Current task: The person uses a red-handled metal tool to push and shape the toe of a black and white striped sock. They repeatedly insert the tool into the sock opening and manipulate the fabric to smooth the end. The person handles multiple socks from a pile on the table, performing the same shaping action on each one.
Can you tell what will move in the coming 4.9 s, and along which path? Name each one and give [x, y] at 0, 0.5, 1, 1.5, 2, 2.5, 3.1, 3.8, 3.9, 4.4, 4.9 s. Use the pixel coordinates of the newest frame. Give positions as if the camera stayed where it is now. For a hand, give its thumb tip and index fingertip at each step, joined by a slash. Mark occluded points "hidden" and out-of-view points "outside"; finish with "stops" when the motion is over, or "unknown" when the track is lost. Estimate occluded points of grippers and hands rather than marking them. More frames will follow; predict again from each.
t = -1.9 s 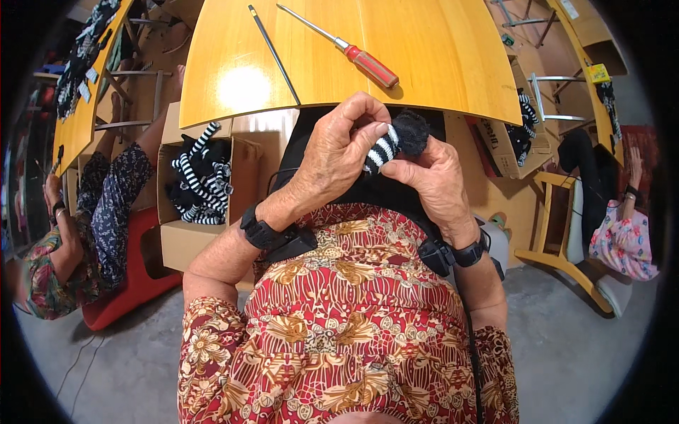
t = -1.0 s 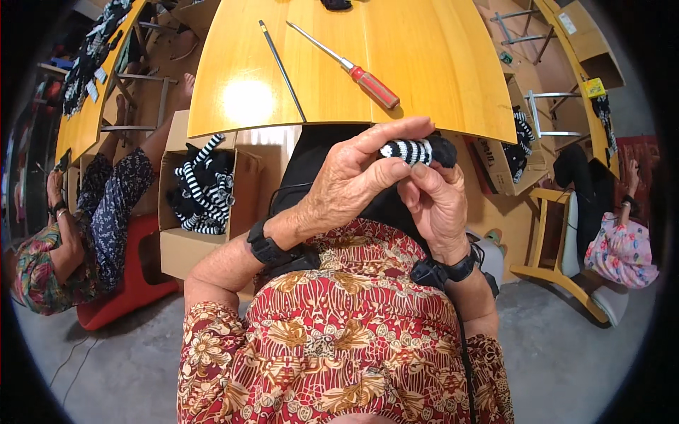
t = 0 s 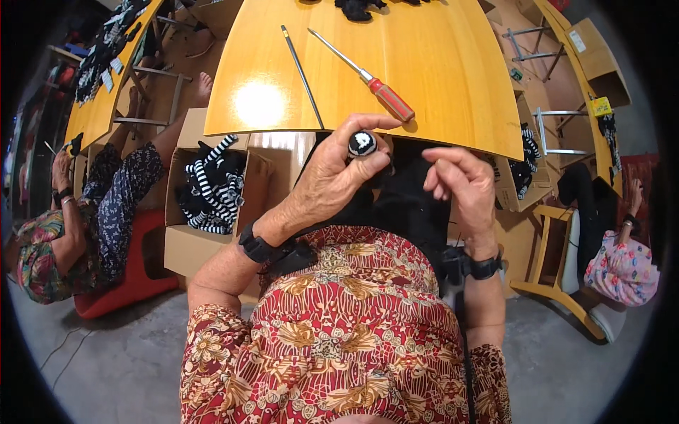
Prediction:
black and white striped sock: [363, 144] [325, 147] [318, 137] [315, 143] [318, 146] [320, 149] [308, 152] [315, 152] [316, 151] [324, 155] [325, 166]
red-handled screwdriver: [364, 74] [371, 80] [440, 150] [450, 179] [449, 178] [429, 179] [433, 181] [431, 187] [430, 185] [436, 187] [447, 192]
left hand: [390, 158]/[390, 125] [355, 160]/[354, 147] [350, 145]/[343, 144] [355, 159]/[335, 157] [357, 159]/[335, 162] [353, 168]/[329, 171] [346, 167]/[324, 176] [353, 168]/[340, 174] [354, 169]/[344, 173] [363, 171]/[343, 178] [366, 193]/[344, 196]
right hand: [442, 162]/[427, 155] [401, 114]/[393, 91] [516, 201]/[499, 170] [525, 231]/[517, 190] [534, 229]/[523, 182] [508, 218]/[494, 169] [492, 226]/[484, 195] [501, 229]/[490, 196] [497, 228]/[485, 193] [496, 231]/[489, 199] [518, 229]/[508, 196]

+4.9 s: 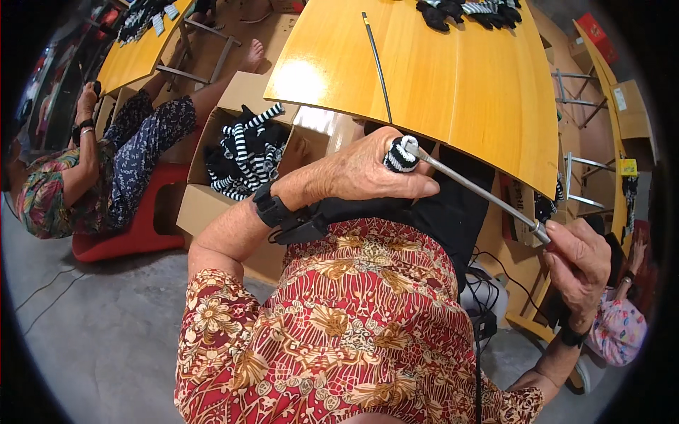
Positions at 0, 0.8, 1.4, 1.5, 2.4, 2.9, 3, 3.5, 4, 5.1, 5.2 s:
black and white striped sock: [400, 156] [403, 160] [409, 133] [398, 121] [398, 134] [395, 121] [380, 105] [379, 91] [388, 102] [394, 102] [395, 103]
red-handled screwdriver: [506, 208] [507, 212] [522, 180] [531, 169] [502, 191] [486, 203] [514, 188] [461, 204] [452, 200] stops
left hand: [435, 191]/[409, 190] [435, 197]/[408, 191] [441, 156]/[426, 159] [420, 135]/[428, 140] [422, 137]/[402, 125] [421, 128]/[399, 118] [413, 117]/[399, 112] [349, 60]/[395, 66] [364, 63]/[399, 75] [372, 71]/[398, 87] [372, 72]/[398, 88]
right hand: [550, 256]/[552, 223] [551, 259]/[554, 226] [559, 248]/[563, 210] [561, 243]/[561, 213] [524, 266]/[529, 233] [518, 271]/[524, 235] [533, 267]/[537, 235] [489, 262]/[496, 230] [484, 255]/[488, 227] stops

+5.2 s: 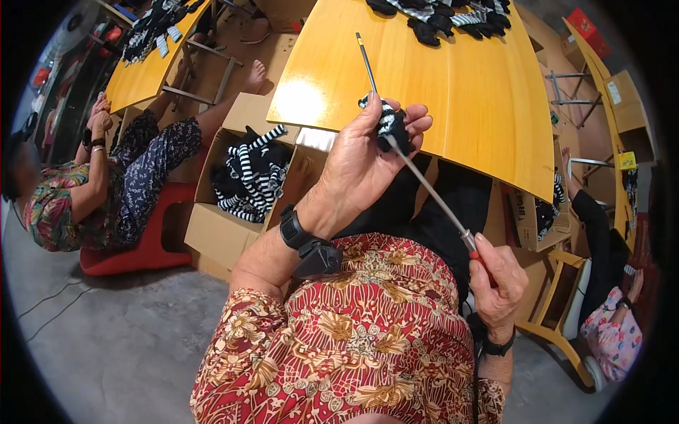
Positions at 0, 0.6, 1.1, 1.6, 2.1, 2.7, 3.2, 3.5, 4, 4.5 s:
black and white striped sock: [389, 123] [389, 128] [396, 123] [390, 92] [400, 71] [407, 86] [428, 75] [437, 79] [440, 82] [435, 87]
red-handled screwdriver: [447, 210] [449, 217] [447, 200] [440, 184] [446, 173] [447, 174] [460, 161] [464, 161] [466, 164] [460, 164]
left hand: [367, 94]/[392, 108] [370, 94]/[397, 106] [384, 97]/[404, 111] [399, 85]/[423, 96] [370, 28]/[406, 18] [397, 48]/[408, 50] [417, 45]/[413, 34] [434, 89]/[429, 63] [431, 96]/[430, 86] [430, 102]/[428, 97]
right hand: [480, 262]/[484, 237] [479, 269]/[482, 245] [471, 255]/[477, 230] [464, 244]/[471, 218] [469, 236]/[479, 212] [468, 237]/[478, 212] [476, 221]/[486, 194] [477, 219]/[488, 193] [477, 222]/[488, 195] [476, 224]/[484, 198]

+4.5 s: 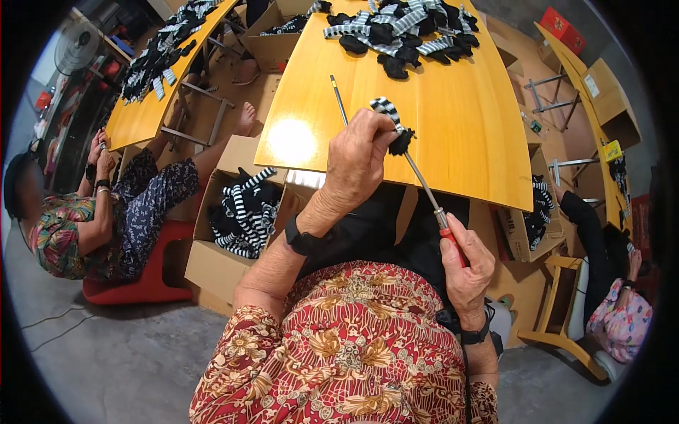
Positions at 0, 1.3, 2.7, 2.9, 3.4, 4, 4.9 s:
black and white striped sock: [395, 122] [359, 135] [370, 110] [375, 114] [384, 122] [372, 111] [383, 128]
red-handled screwdriver: [426, 189] [411, 214] [419, 186] [418, 178] [420, 185] [425, 211] [437, 210]
left hand: [392, 136]/[388, 132] [341, 104]/[361, 101] [355, 84]/[371, 82] [359, 88]/[375, 85] [377, 96]/[389, 94] [349, 86]/[373, 84] [363, 102]/[393, 100]
right hand: [449, 241]/[453, 216] [442, 261]/[443, 237] [441, 235]/[445, 210] [444, 230]/[446, 204] [451, 234]/[452, 209] [450, 265]/[455, 240] [455, 262]/[462, 238]

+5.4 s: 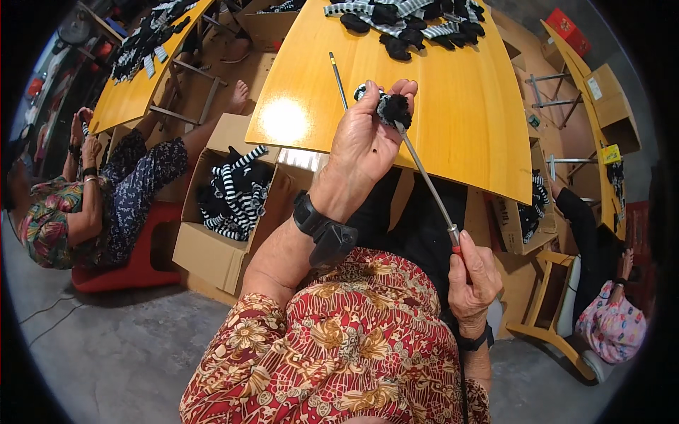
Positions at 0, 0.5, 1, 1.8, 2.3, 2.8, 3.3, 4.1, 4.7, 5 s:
black and white striped sock: [388, 107] [391, 114] [382, 96] [403, 111] [408, 114] [389, 102] [392, 97] [419, 78] [393, 66] [397, 94]
red-handled screwdriver: [438, 200] [437, 196] [430, 187] [432, 178] [432, 168] [425, 171] [425, 162] [446, 187] [429, 180] [429, 156]
left hand: [364, 83]/[396, 84] [376, 88]/[391, 95] [391, 83]/[406, 94] [423, 114]/[437, 129] [366, 60]/[399, 54] [365, 51]/[385, 47] [365, 45]/[382, 34] [443, 56]/[444, 24] [425, 52]/[430, 23] [356, 24]/[378, 5]
right hand: [458, 256]/[466, 232] [458, 250]/[465, 225] [450, 242]/[455, 217] [441, 204]/[444, 179] [446, 214]/[452, 187] [442, 223]/[448, 199] [442, 219]/[449, 193] [449, 223]/[456, 197] [457, 203]/[427, 182] [443, 209]/[453, 182]

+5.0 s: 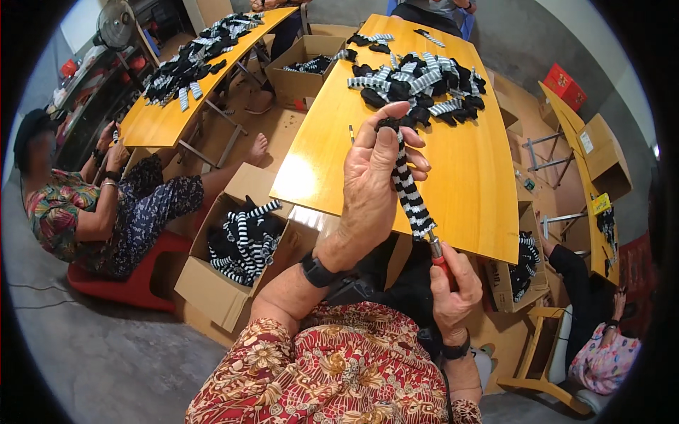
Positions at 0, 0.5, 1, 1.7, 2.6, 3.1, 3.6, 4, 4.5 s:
black and white striped sock: [403, 178] [405, 180] [415, 179] [393, 166] [406, 178] [395, 175] [402, 167] [396, 168] [418, 149]
red-handled screwdriver: [424, 225] [427, 239] [431, 232] [423, 233] [428, 226] [418, 234] [421, 228] [418, 225] [432, 217]
left hand: [381, 124]/[396, 103] [354, 118]/[427, 101] [386, 131]/[426, 119] [352, 111]/[417, 100] [392, 127]/[403, 119] [363, 121]/[397, 112] [371, 119]/[395, 99] [358, 116]/[400, 111] [406, 124]/[410, 112]
right hand: [433, 267]/[443, 245] [433, 273]/[439, 251] [435, 262]/[445, 238] [442, 276]/[447, 254] [438, 263]/[448, 241] [432, 278]/[436, 258] [429, 269]/[433, 249] [429, 262]/[432, 243] [434, 263]/[439, 243]

